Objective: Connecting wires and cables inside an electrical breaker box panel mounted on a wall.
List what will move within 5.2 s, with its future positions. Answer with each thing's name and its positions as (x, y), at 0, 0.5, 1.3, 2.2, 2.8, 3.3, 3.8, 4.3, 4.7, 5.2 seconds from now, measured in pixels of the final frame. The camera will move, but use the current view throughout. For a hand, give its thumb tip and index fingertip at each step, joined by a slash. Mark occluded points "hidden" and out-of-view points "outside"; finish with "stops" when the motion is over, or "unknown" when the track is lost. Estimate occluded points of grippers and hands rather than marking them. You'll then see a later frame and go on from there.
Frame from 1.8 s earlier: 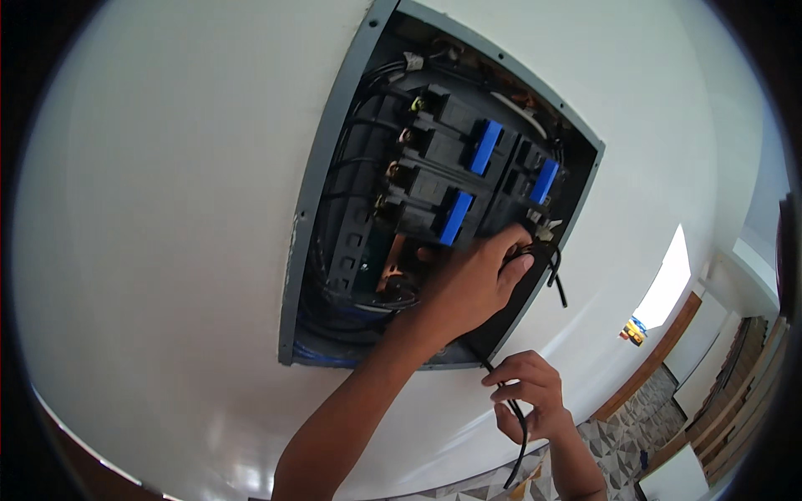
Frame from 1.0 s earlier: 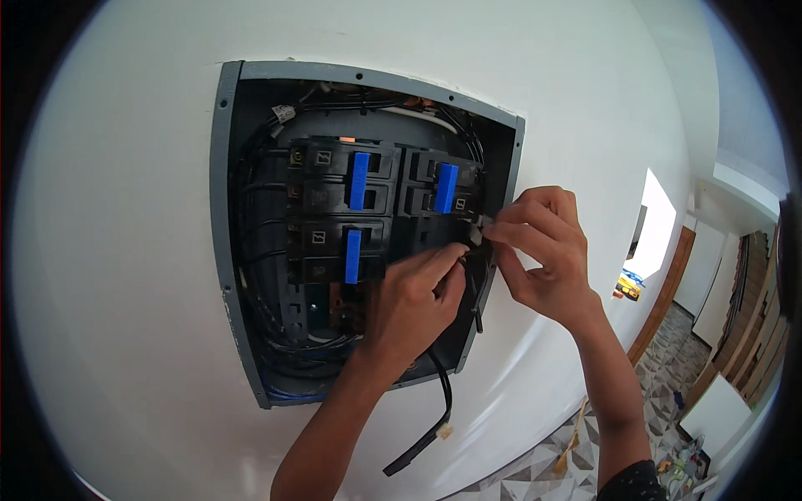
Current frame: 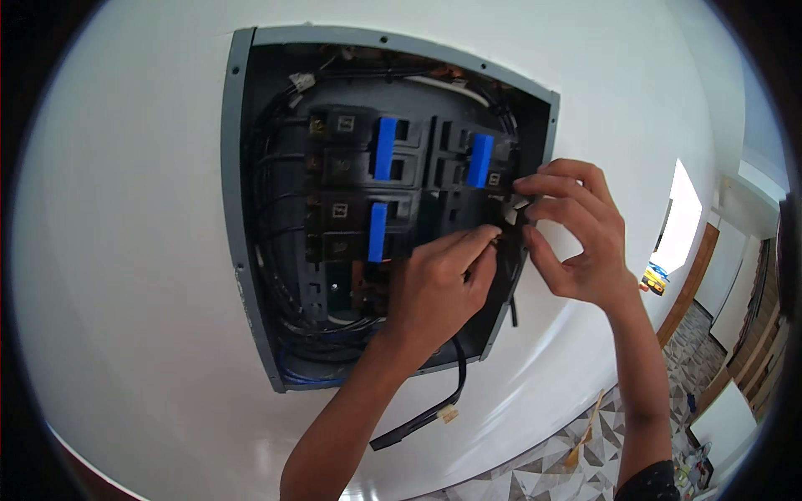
pair of bent black wires: (510, 257) (520, 234) (526, 233) (526, 245) (542, 242) (529, 228) (467, 216) (456, 227) (478, 233) (495, 236)
wire with white tape labels: (518, 205) (511, 200) (513, 204) (514, 205) (521, 205) (512, 199) (507, 197) (509, 198) (520, 200) (526, 189)
left hand: (488, 250)/(493, 228) (487, 247)/(494, 222) (491, 241)/(497, 220) (484, 252)/(501, 227) (474, 250)/(468, 201) (496, 250)/(505, 211) (483, 228)/(484, 219) (482, 231)/(474, 228) (493, 238)/(483, 233) (495, 241)/(491, 235)
right hand: (541, 227)/(537, 215) (536, 228)/(528, 219) (537, 240)/(532, 231) (512, 251)/(527, 240) (528, 242)/(539, 241) (537, 231)/(524, 211) (522, 241)/(515, 223) (530, 253)/(537, 247) (545, 217)/(542, 184) (549, 185)/(547, 173)

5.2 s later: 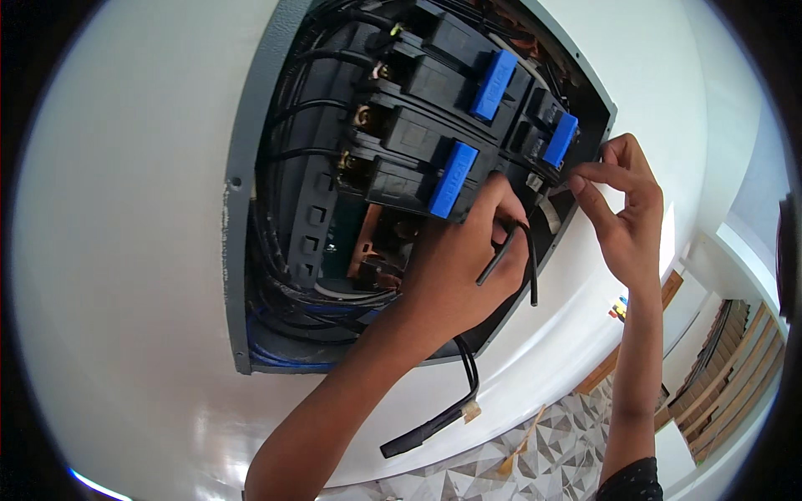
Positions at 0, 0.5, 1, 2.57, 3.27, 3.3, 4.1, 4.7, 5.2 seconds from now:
black cable with taped end and beige tag: (466, 402) (466, 402) (466, 402) (466, 402) (466, 402) (466, 402) (427, 411) (422, 430) (470, 436)
pair of bent black wires: (520, 227) (511, 228) (494, 215) (460, 197) (441, 154) (440, 154) (475, 157) (498, 160) (498, 160)
left hand: (518, 233)/(517, 225) (513, 233)/(510, 227) (515, 231)/(506, 220) (519, 193)/(503, 192) (517, 177)/(501, 199) (516, 174)/(499, 202) (448, 291)/(450, 267) (426, 310)/(418, 304) (434, 303)/(416, 304)
right hand: (579, 190)/(580, 178) (568, 188)/(568, 174) (572, 195)/(572, 189) (567, 197)/(562, 194) (593, 204)/(584, 197) (608, 209)/(597, 201) (624, 220)/(612, 210) (601, 215)/(592, 205) (612, 230)/(601, 219)

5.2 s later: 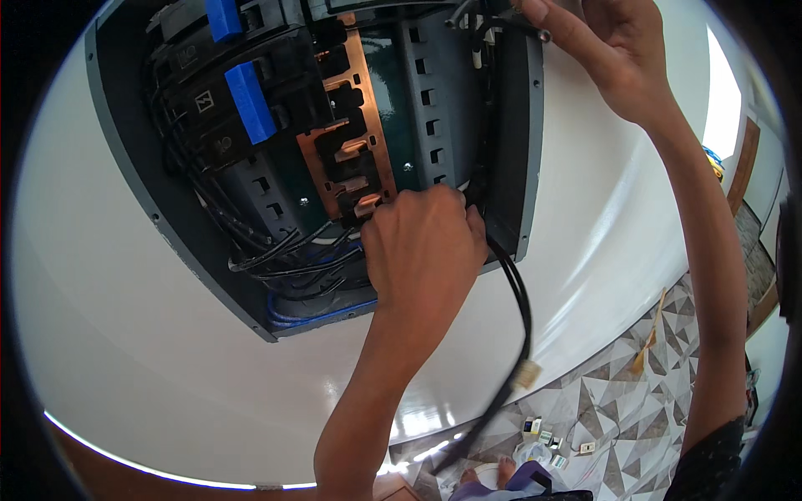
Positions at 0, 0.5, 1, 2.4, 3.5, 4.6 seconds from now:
black cable with taped end and beige tag: (516, 369) (515, 357) (490, 372) (492, 384) (505, 385) (420, 312)
pair of bent black wires: (489, 15) (489, 15) (489, 15) (489, 15) (489, 15) (546, 20)
wire with white tape labels: hidden (502, 19) (525, 6) (509, 13) (499, 25) (527, 22)
left hand: (462, 209)/(445, 217) (461, 212)/(457, 203) (462, 219)/(451, 200) (452, 223)/(445, 203) (458, 232)/(454, 207) (544, 149)/(508, 75)
right hand: (595, 24)/(568, 16) (570, 34)/(564, 29) (553, 22)/(550, 11) (548, 39)/(545, 26) (538, 32)/(524, 22) (576, 27)/(565, 13)

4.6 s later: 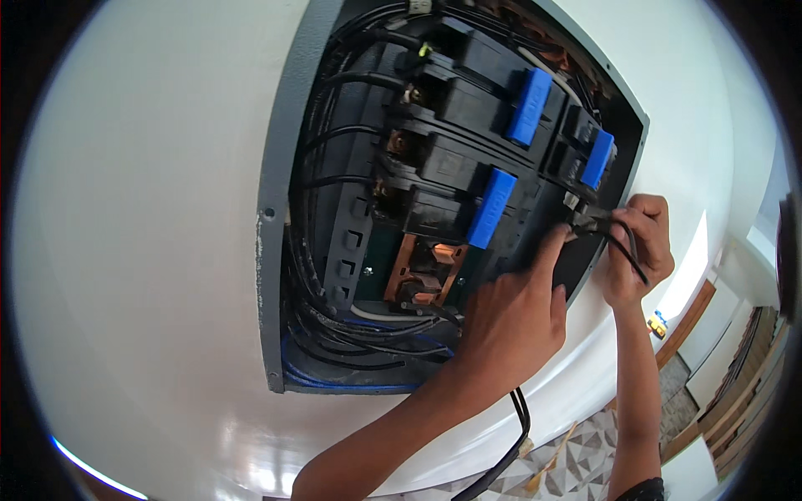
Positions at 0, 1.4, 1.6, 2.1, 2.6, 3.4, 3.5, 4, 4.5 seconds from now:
pair of bent black wires: (614, 230) (623, 258) (581, 237) (503, 215) (492, 213) (517, 217) (518, 217) (527, 223) (564, 239)
wire with white tape labels: (591, 212) (599, 218) (570, 201) (556, 193) (560, 193) stops
left hand: (554, 294)/(553, 234) (539, 320)/(564, 241) (532, 273)/(536, 231) (531, 216)/(522, 212) (522, 215)/(516, 212) (539, 218)/(530, 212) (538, 218)/(531, 212) (539, 222)/(533, 209) (543, 242)/(553, 217)
right hand: (613, 222)/(613, 212) (612, 226)/(616, 216) (578, 212)/(582, 203) (567, 208)/(570, 196) (566, 212)/(569, 200) (565, 228)/(565, 196) (568, 220)/(570, 185) (593, 155)/(581, 115) (590, 150)/(578, 113)

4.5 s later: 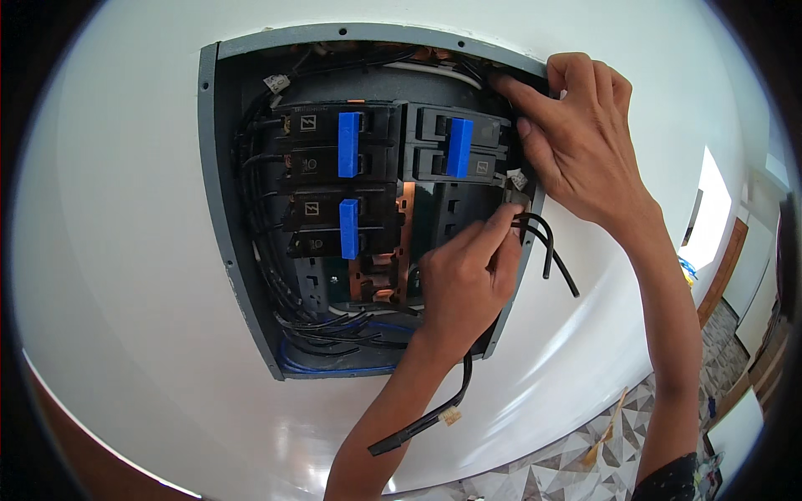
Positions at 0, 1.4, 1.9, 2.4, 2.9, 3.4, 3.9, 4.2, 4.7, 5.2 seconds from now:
pair of bent black wires: (535, 224) (527, 238) (517, 235) (518, 224) (485, 202) (484, 207) (517, 218) (529, 219) (539, 219) (547, 214)
left hand: (511, 233)/(515, 204) (496, 246)/(513, 205) (493, 249)/(504, 207) (492, 245)/(507, 203) (483, 246)/(475, 201) (487, 244)/(477, 196) (494, 253)/(492, 203) (496, 251)/(499, 202) (502, 258)/(504, 202) (504, 255)/(505, 194)
right hand: (535, 121)/(510, 84) (569, 147)/(559, 95) (577, 147)/(562, 91) (570, 158)/(554, 99) (572, 151)/(556, 98) (580, 165)/(537, 101) (556, 131)/(516, 81) (542, 127)/(505, 76) (567, 137)/(554, 91) (536, 243)/(555, 191)

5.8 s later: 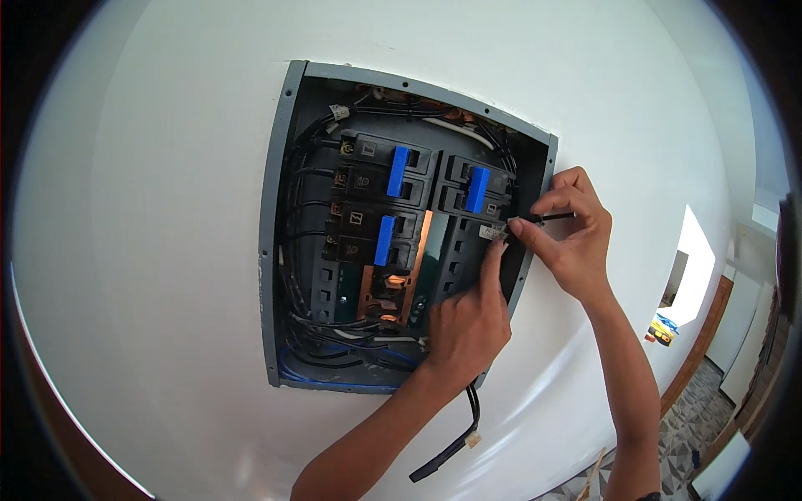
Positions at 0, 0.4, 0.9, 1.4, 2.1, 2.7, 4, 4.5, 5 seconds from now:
left hand: (493, 292)/(489, 239) (494, 286)/(493, 271) (495, 286)/(495, 272) (491, 285)/(492, 273) (493, 285)/(494, 271) (494, 287)/(493, 273) (490, 287)/(491, 273) (485, 288)/(485, 276) (478, 293)/(480, 281)
right hand: (517, 227)/(535, 216) (520, 215)/(534, 211) (521, 206)/(535, 208) (519, 210)/(532, 209) (521, 210)/(534, 210) (522, 211)/(535, 211) (523, 214)/(535, 214) (520, 220)/(530, 215) (518, 222)/(529, 220)

